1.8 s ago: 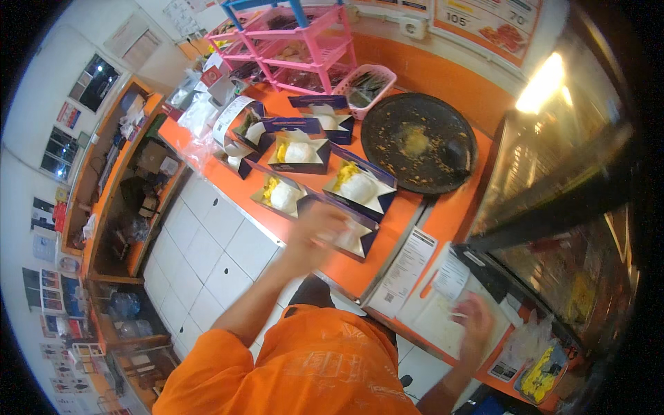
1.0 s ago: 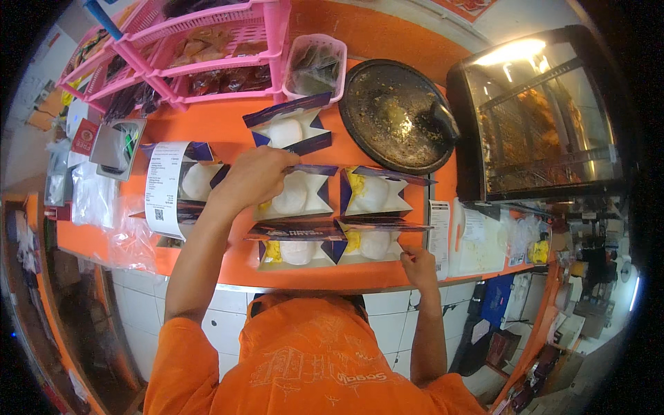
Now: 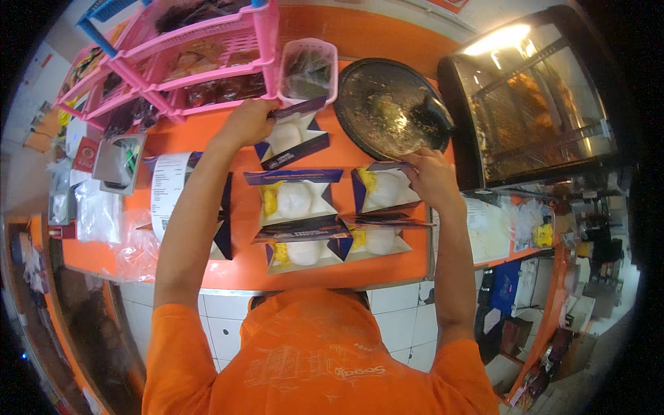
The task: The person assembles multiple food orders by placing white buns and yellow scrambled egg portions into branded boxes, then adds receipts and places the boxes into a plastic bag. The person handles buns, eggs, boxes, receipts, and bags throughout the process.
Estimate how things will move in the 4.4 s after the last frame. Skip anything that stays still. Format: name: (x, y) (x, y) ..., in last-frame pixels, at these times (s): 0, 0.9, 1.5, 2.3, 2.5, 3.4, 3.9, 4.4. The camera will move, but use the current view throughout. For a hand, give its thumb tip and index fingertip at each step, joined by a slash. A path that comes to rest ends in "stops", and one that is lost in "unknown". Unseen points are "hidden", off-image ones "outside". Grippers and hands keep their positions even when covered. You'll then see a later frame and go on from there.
purple meal box with rice only: (292, 136) (313, 150) (326, 170) (342, 165) (342, 165) (338, 184) (361, 222) (391, 235)
purple meal box with rice and egg: (297, 198) (297, 198) (297, 198) (297, 198) (297, 198) (297, 198) (272, 204) (270, 198)
purple meal box with rice and egg: (386, 188) (409, 187) stops
purple meal box with rice and egg: (380, 238) (379, 236) (393, 251) (417, 266) (443, 195) (280, 128) stops
left hand: (270, 122)/(277, 108) (289, 134)/(293, 131) (298, 148)/(306, 153) (395, 237)/(419, 196) (396, 195)/(400, 136) (251, 133)/(254, 122) (241, 171)/(246, 169) (251, 265)/(280, 225)
right hand: (412, 167)/(408, 156) (402, 246)/(409, 241) (400, 279)/(403, 276) (414, 296)/(439, 272) (453, 252)/(478, 190) (346, 182)/(349, 170) (385, 221)/(379, 209) (469, 214)/(472, 204)

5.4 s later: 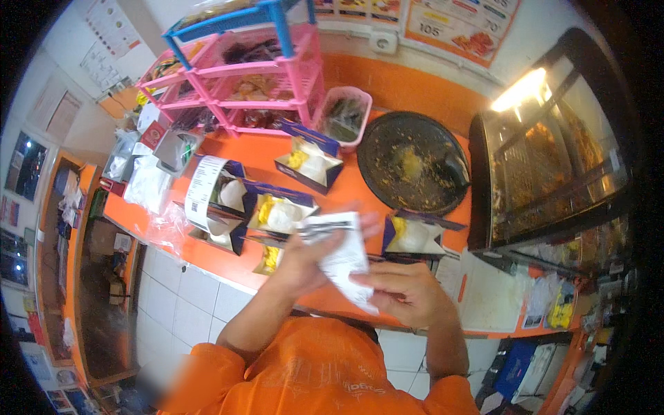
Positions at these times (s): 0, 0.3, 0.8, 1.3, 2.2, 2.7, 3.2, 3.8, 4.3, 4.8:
purple meal box with rice and egg: (272, 257) (272, 257) (272, 257) (272, 257) (272, 257) (272, 257) (274, 263) (293, 266) (297, 269) (297, 269)
short receipt with black header bars: (342, 257) (209, 238) (192, 228) (201, 223) (209, 205) (238, 206) (256, 203) (250, 203) (261, 212) (265, 196)
left hand: (335, 239)/(348, 203) (177, 211)/(200, 194) (176, 196)/(200, 191) (186, 188)/(211, 187) (187, 170)/(214, 165) (206, 159)/(230, 158) (222, 156)/(242, 159) (211, 153)/(236, 158) (222, 153)/(250, 156) (219, 167)/(237, 157)
right hand: (376, 274)/(368, 254) (350, 100)/(352, 100) (371, 99)/(375, 96) (321, 159)/(333, 149) (325, 126)/(335, 131) (367, 124)/(370, 114) (289, 277)/(287, 269) (296, 256)/(307, 247) (250, 233)/(271, 218) (239, 221)/(254, 203)

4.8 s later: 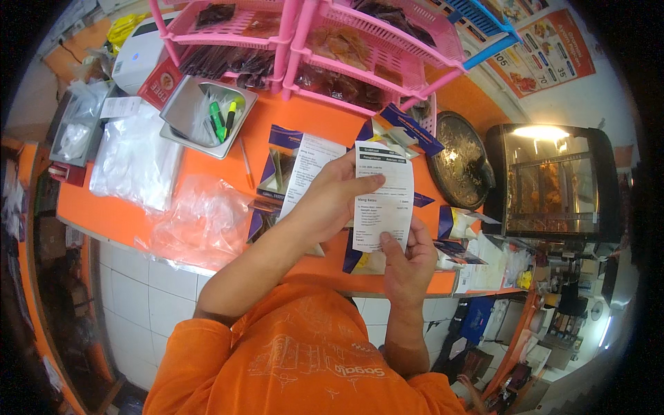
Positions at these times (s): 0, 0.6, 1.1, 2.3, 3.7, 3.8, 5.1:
short receipt with black header bars: (383, 197) (385, 198) (390, 199) (430, 239) (410, 229) (402, 237) (370, 249)
left hand: (382, 172)/(390, 157) (380, 178)/(394, 142) (387, 178)/(398, 146) (433, 231)/(438, 221) (392, 259)/(414, 233) (386, 262)/(404, 235) (343, 258)/(358, 247)
right hand: (382, 235)/(394, 212) (384, 235)/(397, 212) (386, 237)/(399, 214) (454, 239)/(456, 231) (405, 259)/(406, 248) (402, 256)/(403, 245) (384, 268)/(386, 260)

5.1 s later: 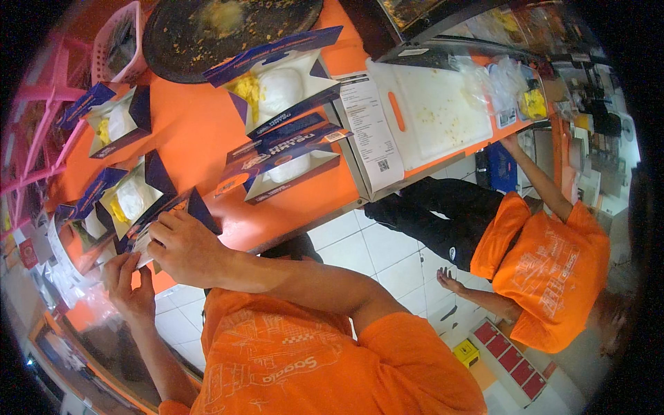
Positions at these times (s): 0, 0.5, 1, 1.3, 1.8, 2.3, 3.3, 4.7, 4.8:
short receipt with black header bars: (141, 249) (137, 247) (138, 248) (139, 249) (137, 245) (154, 242) (134, 244) stops
left hand: (138, 268)/(134, 254) (137, 265)/(133, 250) (138, 264)/(133, 247) (139, 263)/(132, 247) (140, 267)/(127, 239) unknown
right hand: (160, 262)/(161, 248) (156, 255)/(153, 243) (157, 254)/(153, 242) (155, 258)/(148, 240) (153, 254)/(145, 235) (184, 243)/(168, 233) (132, 308)/(98, 231) (257, 170)/(263, 163) (255, 173)/(262, 165)

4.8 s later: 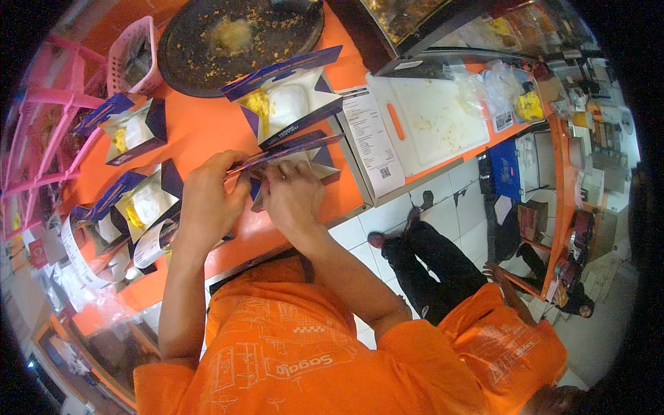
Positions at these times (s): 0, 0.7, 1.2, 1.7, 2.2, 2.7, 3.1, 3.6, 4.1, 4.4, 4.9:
purple meal box with rice only: (294, 166) (291, 169) (291, 169) (292, 168) (291, 169) (287, 172) (295, 167) (273, 181) stops
clear sachet of dark green seaweed: hidden hidden hidden hidden hidden hidden hidden hidden hidden (129, 119) (333, 174)
left hand: (245, 174)/(245, 159) (244, 180)/(243, 164) (247, 183)/(244, 168) (249, 175)/(243, 167) (254, 163)/(238, 159) (250, 165)/(238, 156) (250, 183)/(246, 163) (79, 202)/(73, 174) unknown
right hand: (265, 182)/(271, 174) (261, 190)/(266, 177) (258, 197)/(261, 180) (258, 197)/(257, 178) (254, 194)/(258, 185) (253, 195)/(255, 186) (261, 201)/(264, 183) (137, 79)/(147, 76) (156, 60)/(166, 52) (129, 134)/(139, 113) (340, 178)/(334, 154)

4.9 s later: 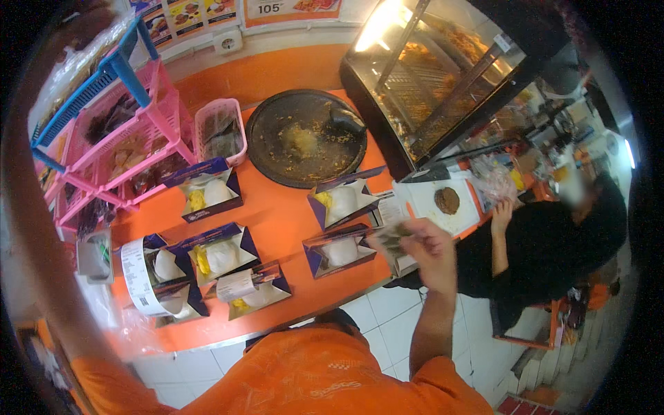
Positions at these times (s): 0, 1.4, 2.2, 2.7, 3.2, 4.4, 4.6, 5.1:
purple meal box with rice and egg: (255, 293) (255, 293) (262, 290) (240, 290) stops
short receipt with black header bars: (236, 285) (236, 285) (250, 280) (244, 281) (239, 282) hidden hidden hidden
long receipt with QR code: (139, 277) (139, 277) (139, 277) (139, 277) (139, 277) (107, 323) (106, 335) (169, 355)
thin orange pen: hidden hidden hidden (135, 277) (135, 277) (135, 277) (153, 257) (145, 232)
crumpled clear plastic bag: (135, 334) (135, 334) (135, 334) (135, 334) (130, 322) (106, 332) stops
clear sachet of dark green seaweed: (390, 241) (333, 180) hidden hidden hidden hidden hidden hidden
right hand: (394, 243)/(391, 230) (340, 199)/(328, 190) (296, 265)/(282, 256) (263, 281)/(268, 269) (215, 298)/(220, 288) (137, 304)/(144, 303) (157, 261)/(162, 257) (146, 237)/(157, 234)

